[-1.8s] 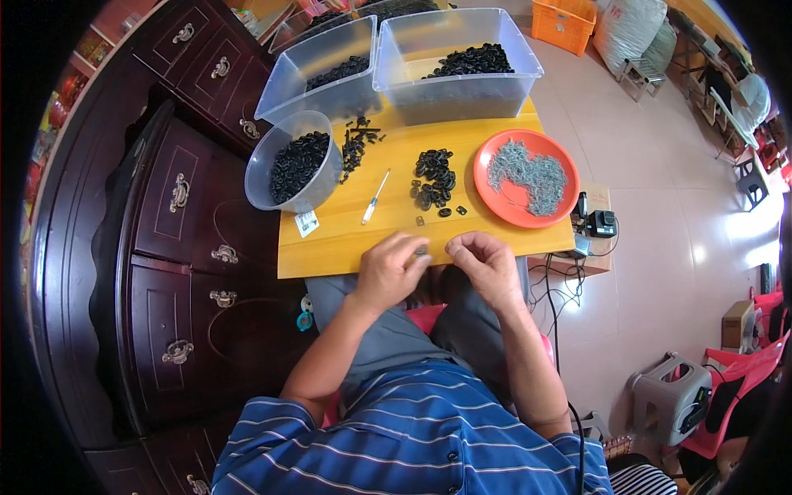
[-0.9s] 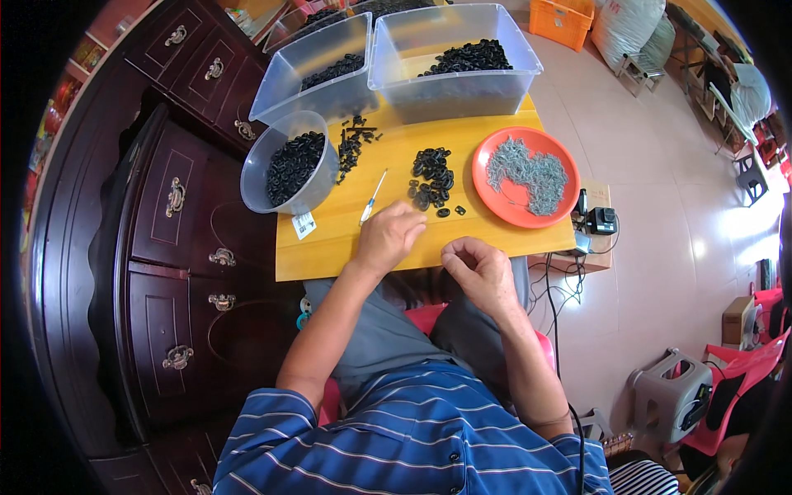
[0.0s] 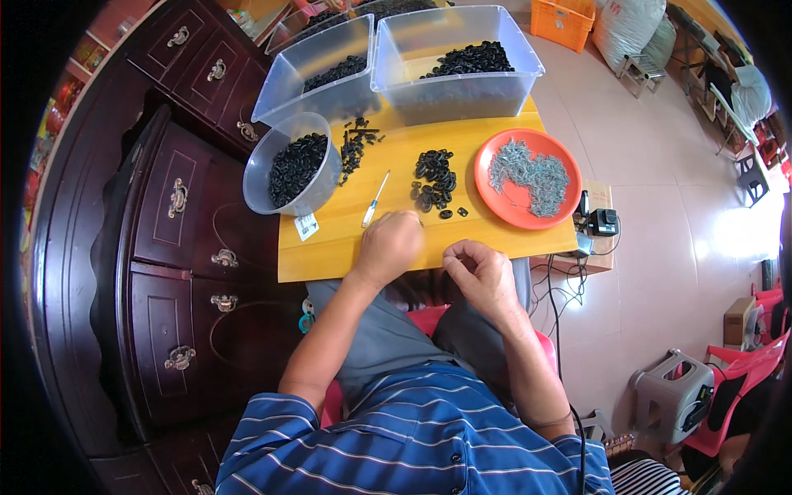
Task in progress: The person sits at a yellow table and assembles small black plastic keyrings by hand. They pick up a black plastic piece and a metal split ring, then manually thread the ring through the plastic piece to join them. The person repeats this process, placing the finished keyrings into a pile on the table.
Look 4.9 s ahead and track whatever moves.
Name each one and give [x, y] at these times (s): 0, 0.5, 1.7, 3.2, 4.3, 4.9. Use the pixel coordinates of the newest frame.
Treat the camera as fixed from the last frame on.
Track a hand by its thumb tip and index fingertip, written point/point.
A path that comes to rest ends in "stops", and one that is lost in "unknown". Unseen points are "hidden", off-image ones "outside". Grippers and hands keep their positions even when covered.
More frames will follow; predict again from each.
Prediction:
small black plastic insert: [420, 234] [420, 234] [430, 253] [435, 253] [445, 243] [444, 244]
left hand: [414, 229]/[413, 224] [413, 241]/[412, 238] [412, 244]/[415, 238] [427, 252]/[430, 227] [415, 211]/[415, 206] [426, 235]/[432, 223]
right hand: [450, 260]/[452, 258] [446, 252]/[453, 243] [446, 250]/[443, 241] [447, 248]/[451, 245] [453, 242]/[456, 239] [453, 241]/[456, 238]

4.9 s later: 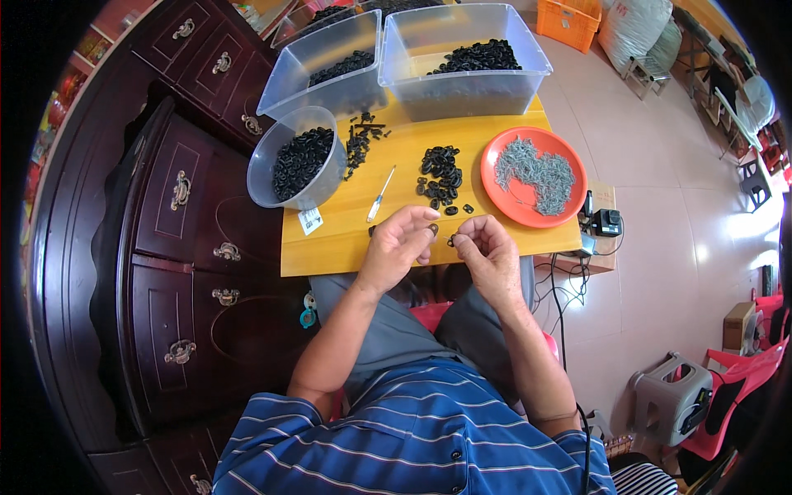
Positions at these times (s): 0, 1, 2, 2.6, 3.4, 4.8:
black oval plastic shell: [433, 229] [426, 231] [426, 235] [438, 239] [444, 239] [454, 237]
left hand: [431, 231]/[438, 220] [422, 234]/[423, 225] [427, 240]/[428, 227] [432, 246]/[438, 228] [441, 247]/[450, 231] [454, 252]/[464, 225]

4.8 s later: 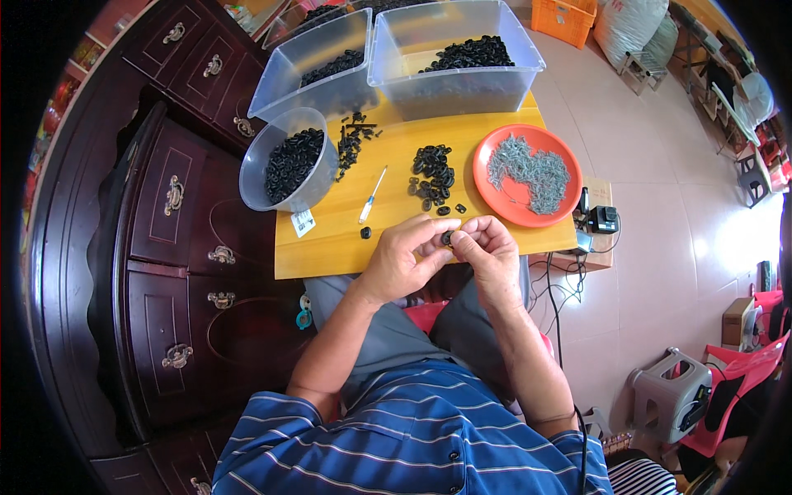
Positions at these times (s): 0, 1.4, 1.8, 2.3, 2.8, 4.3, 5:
small black plastic insert: [447, 239] [456, 236] [454, 237] [452, 239] [452, 239] [374, 233] [374, 233]
black oval plastic shell: [447, 238] [456, 236] [454, 237] [452, 239] [452, 239] [374, 233] [374, 233]
small black plastic insert: [460, 208] [460, 208] [460, 208] [460, 208] [460, 208] hidden [445, 233]
left hand: [446, 253]/[456, 225] [461, 243]/[458, 220] [457, 243]/[457, 223] [457, 246]/[455, 224] [451, 243]/[452, 230] [462, 255]/[460, 236] [438, 240]/[436, 234]
right hand: [456, 234]/[463, 230] [468, 230]/[472, 227] [467, 229]/[469, 228] [465, 231]/[467, 228] [462, 233]/[465, 231] [493, 220]/[497, 214] [459, 231]/[452, 236]

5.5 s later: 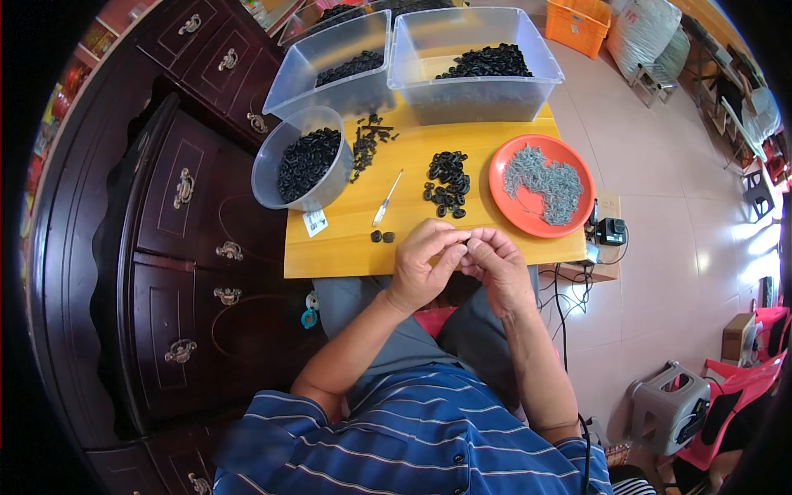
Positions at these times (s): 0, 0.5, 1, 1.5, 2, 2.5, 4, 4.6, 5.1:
small black plastic insert: [467, 243] [478, 236] [478, 237] [477, 239] [477, 238] [473, 240] [466, 243] [484, 231] [483, 232]
black oval plastic shell: [459, 214] [459, 214] [459, 214] [459, 214] [459, 214] [459, 214] [459, 214] [459, 214] [460, 230]
left hand: [462, 246]/[465, 236] [450, 222]/[451, 211] [451, 224]/[451, 219] [456, 223]/[454, 222] [452, 228]/[446, 227] [450, 241]/[446, 239] [454, 241]/[457, 220] [456, 238]/[462, 209] [467, 239]/[459, 224]
right hand: [475, 239]/[470, 237] [484, 235]/[481, 225] [484, 236]/[482, 225] [481, 237]/[480, 228] [481, 237]/[481, 227] [477, 238]/[478, 229] [468, 246]/[467, 236] [490, 233]/[492, 221] [489, 233]/[491, 223]

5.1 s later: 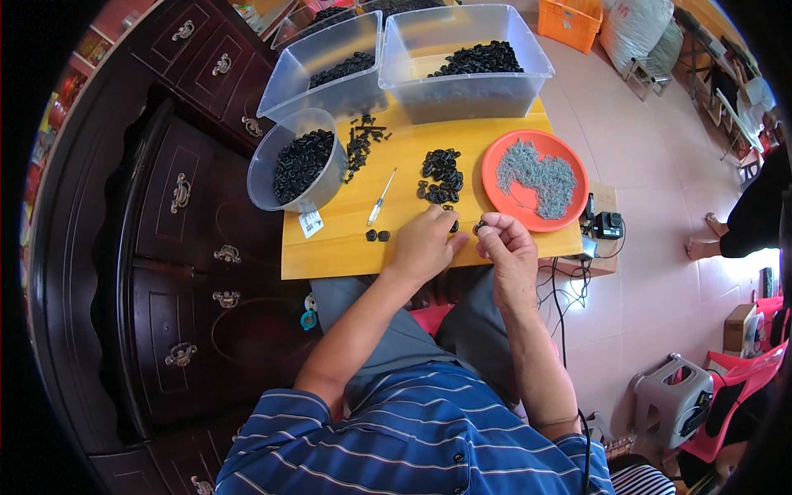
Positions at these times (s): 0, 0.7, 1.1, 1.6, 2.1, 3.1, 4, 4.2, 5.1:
small black plastic insert: [476, 228] [476, 228] [469, 233] [462, 237] [463, 235] [461, 236] [462, 238] [459, 238] hidden
left hand: [462, 236]/[454, 221] [438, 229]/[444, 217] [439, 227]/[447, 218] [445, 229]/[451, 217] [451, 232]/[456, 220] [462, 248]/[468, 219] [463, 244]/[467, 226] [463, 243]/[465, 225] [434, 231]/[434, 211]
right hand: [483, 229]/[485, 219] [481, 230]/[483, 218] [474, 235]/[474, 223] [468, 238]/[468, 227] [469, 238]/[469, 227] [471, 232]/[462, 235] [476, 231]/[466, 237] [474, 233]/[464, 238] [442, 269]/[445, 262]

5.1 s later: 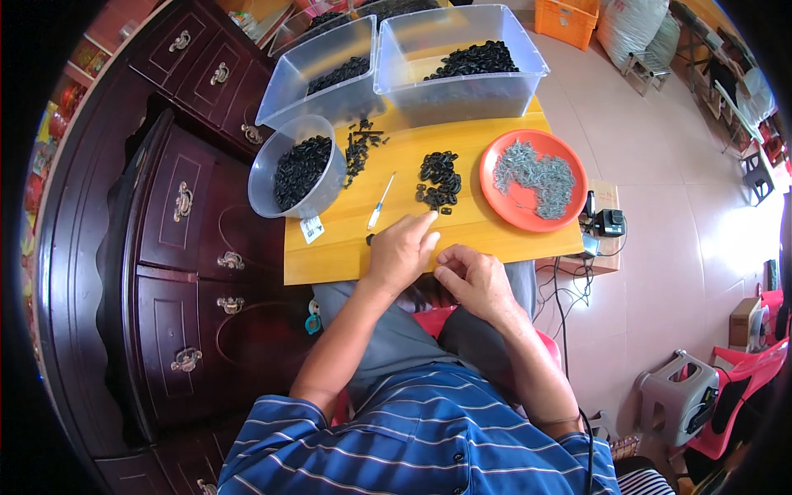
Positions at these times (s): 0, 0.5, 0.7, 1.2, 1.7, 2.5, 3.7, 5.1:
small black plastic insert: [445, 210] [463, 214] [470, 215] [488, 219] [484, 221] hidden [448, 244] hidden
left hand: [433, 234]/[433, 214] [452, 214]/[446, 209] [451, 209]/[450, 208] [481, 219]/[485, 221] [499, 192]/[497, 186] [514, 204]/[511, 203] [444, 244]/[445, 235] [435, 257]/[439, 249]
right hand: [442, 272]/[445, 264] [443, 271]/[446, 262] [448, 258]/[451, 251] [496, 222]/[487, 227] [490, 223]/[487, 223] [484, 224]/[482, 224] [456, 246]/[451, 249] [451, 251]/[450, 258]

